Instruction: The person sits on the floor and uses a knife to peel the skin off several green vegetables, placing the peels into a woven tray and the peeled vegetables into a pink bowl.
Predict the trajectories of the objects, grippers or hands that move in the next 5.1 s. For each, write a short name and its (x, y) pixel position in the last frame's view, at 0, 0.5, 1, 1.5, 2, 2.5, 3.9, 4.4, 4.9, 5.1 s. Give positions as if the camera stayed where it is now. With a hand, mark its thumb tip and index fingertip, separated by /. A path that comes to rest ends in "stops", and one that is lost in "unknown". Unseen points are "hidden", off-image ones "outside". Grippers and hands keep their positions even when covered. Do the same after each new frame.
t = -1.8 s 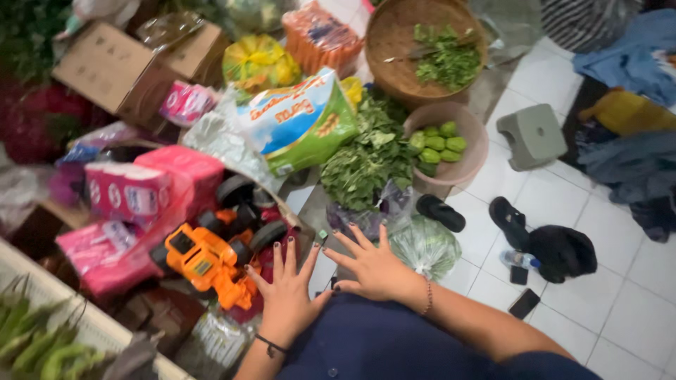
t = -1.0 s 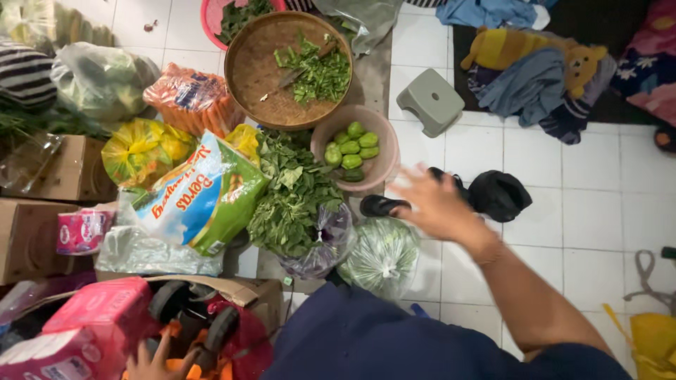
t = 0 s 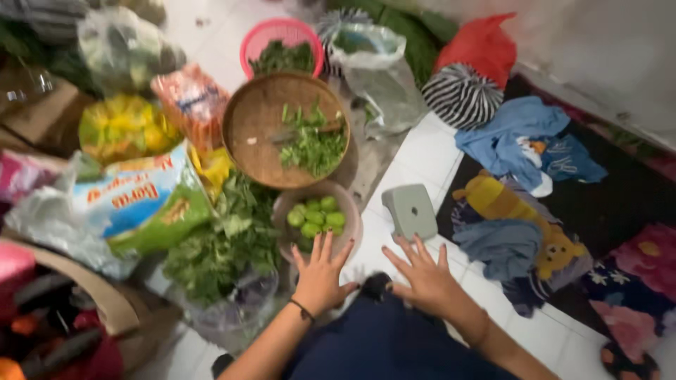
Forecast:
large knife with wooden handle: (301, 133) (301, 133) (301, 133) (301, 133) (301, 133) (301, 133) (352, 172) (358, 186) (354, 206) (353, 203)
left hand: (353, 292)/(347, 245) (404, 247)/(384, 204) (406, 190)/(376, 165) (378, 163)/(345, 156) (380, 169)/(352, 159) (365, 173)/(337, 159) (352, 145)/(331, 131) (326, 165)/(304, 155) (325, 177)/(305, 175) (315, 197)/(300, 191)
right hand: (387, 291)/(381, 251) (403, 249)/(373, 220) (424, 194)/(385, 174) (410, 141)/(383, 131) (383, 127)/(371, 113) (413, 111)/(407, 100) (352, 139)/(342, 131) (358, 151)/(340, 146) (356, 162)/(339, 163) (347, 165)/(337, 159)

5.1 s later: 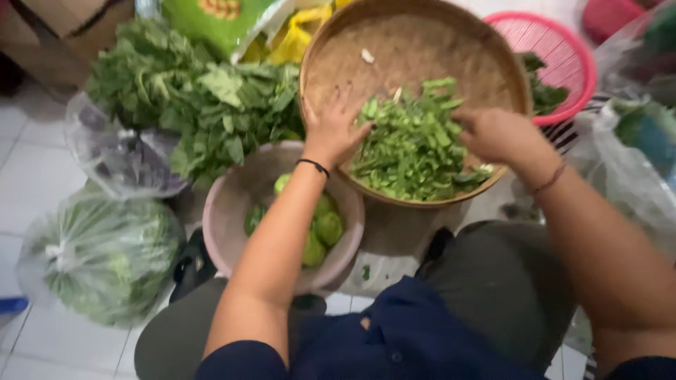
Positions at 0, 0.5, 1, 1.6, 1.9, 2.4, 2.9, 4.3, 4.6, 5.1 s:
large knife with wooden handle: (444, 116) (386, 123) (368, 120) (380, 106) (423, 78) (479, 55) (466, 82) (435, 87) stops
dark green chayote: (255, 220) (255, 220) (255, 220) (260, 211) (268, 218) (298, 175) (406, 90) (445, 61) (448, 66) (452, 64)
left hand: (369, 125)/(362, 97) (283, 203)/(280, 193) (291, 215)/(266, 197) (267, 219)/(253, 216) (275, 225)/(259, 222) (268, 180)/(276, 156) (347, 83)/(371, 82) (418, 130)/(394, 91) stops
right hand: (459, 135)/(453, 117) (435, 149)/(427, 131) (439, 161)/(444, 155) (434, 141)/(431, 122) (450, 119)/(443, 93) (488, 97)/(482, 96) (459, 106)/(443, 88) (429, 132)/(425, 92) (428, 129)/(427, 94) (428, 129)/(430, 99)

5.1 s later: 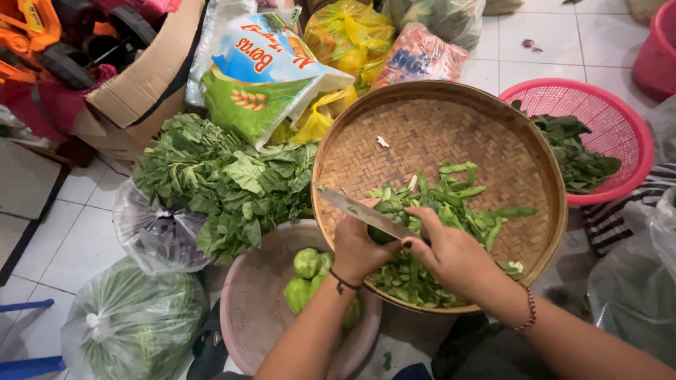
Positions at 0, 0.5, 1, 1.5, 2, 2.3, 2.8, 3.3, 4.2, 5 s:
large knife with wooden handle: (387, 224) (384, 223) (373, 234) (368, 245) (366, 246) (366, 244) (369, 240) (372, 242) (381, 231) (376, 235)
dark green chayote: (384, 218) (366, 217) (361, 215) (365, 216) (371, 222) (374, 223) (380, 225) (380, 223) (383, 232) (378, 209)
left hand: (407, 241)/(376, 201) (341, 206)/(353, 195) (329, 204)/(351, 195) (339, 208)/(362, 201) (349, 212)/(368, 212) (352, 213)/(375, 212) (359, 212)/(378, 215) (366, 213)/(372, 210) (364, 217)/(372, 211) (356, 196)/(369, 193)
right hand: (410, 241)/(412, 209) (411, 244)/(398, 207) (397, 253)/(388, 214) (395, 262)/(386, 222) (396, 261)/(386, 226) (397, 256)/(389, 227) (398, 255)/(397, 225) (400, 257)/(399, 225) (409, 242)/(407, 215) (404, 252)/(397, 215)

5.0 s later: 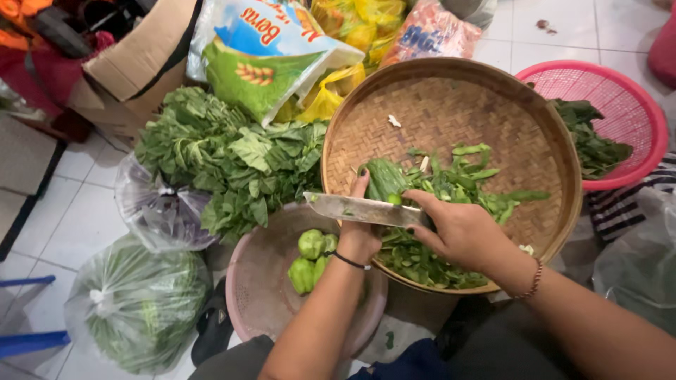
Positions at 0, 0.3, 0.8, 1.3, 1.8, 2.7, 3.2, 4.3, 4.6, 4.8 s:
large knife with wooden handle: (387, 214) (388, 216) (377, 217) (376, 224) (379, 219) (383, 206) (384, 199) (430, 175) (380, 226) (369, 227)
dark green chayote: (387, 188) (393, 191) (391, 198) (382, 198) (392, 203) (399, 228) (401, 227) (387, 209) (373, 203) (371, 204)
left hand: (364, 175)/(377, 171) (371, 177)/(386, 173) (371, 189)/(380, 180) (359, 186)/(372, 175) (370, 193)/(379, 181) (382, 199)/(395, 188) (384, 198)/(400, 188) (371, 192)/(383, 184) (346, 188)/(367, 181) (347, 189)/(365, 183)
right hand: (415, 232)/(408, 194) (414, 233)/(410, 197) (403, 232)/(405, 203) (404, 238)/(399, 199) (407, 234)/(405, 200) (408, 221)/(411, 191) (409, 215)/(411, 184) (435, 183)/(437, 157) (401, 247)/(400, 208) (390, 247)/(392, 211)

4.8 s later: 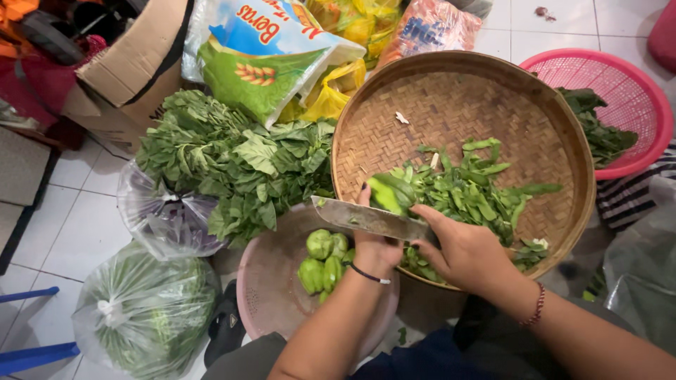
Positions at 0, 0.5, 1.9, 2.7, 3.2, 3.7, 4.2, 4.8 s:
large knife with wooden handle: (393, 225) (397, 221) (410, 208) (393, 216) (400, 212) (402, 198) (425, 206) (426, 205)
dark green chayote: (390, 201) (391, 202) (386, 206) (392, 207) (396, 210) (377, 202) (392, 207) (408, 218)
left hand: (365, 186)/(384, 179) (373, 195)/(389, 193) (354, 187)/(382, 179) (361, 198)/(382, 187) (370, 198)/(384, 187) (351, 187)/(374, 178) (367, 184)/(396, 179) (384, 191)/(411, 187)
right hand: (416, 245)/(417, 208) (421, 241)/(425, 209) (437, 231)/(430, 191) (420, 238)/(421, 202) (423, 234)/(427, 201) (436, 234)/(419, 203) (448, 213)/(424, 199) (446, 207)/(421, 193)

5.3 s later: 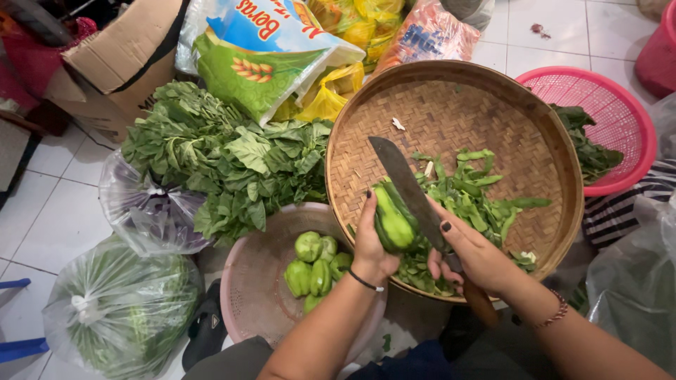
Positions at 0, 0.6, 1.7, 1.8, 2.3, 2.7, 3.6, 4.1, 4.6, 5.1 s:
large knife with wooden handle: (425, 213) (422, 217) (398, 226) (398, 225) (402, 220) (402, 216) (407, 214) (403, 213) (412, 215) (427, 209)
dark green chayote: (395, 217) (397, 219) (396, 212) (396, 211) (401, 221) (405, 224) (409, 228) (406, 226) (397, 220) (397, 216)
left hand: (371, 194)/(396, 190) (367, 194)/(391, 189) (364, 199)/(381, 188) (364, 201)/(382, 189) (377, 209)/(384, 191) (384, 221)/(375, 202) (390, 219)/(387, 201) (384, 217)/(382, 199) (386, 210)/(385, 192) (367, 196)/(384, 184)
right hand: (445, 226)/(424, 197) (442, 225)/(423, 202) (425, 250)/(419, 215) (425, 250)/(419, 215) (423, 242)/(426, 216) (425, 240)/(429, 220) (428, 235)/(433, 213) (426, 238)/(429, 210) (431, 240)/(422, 204) (450, 225)/(428, 204)

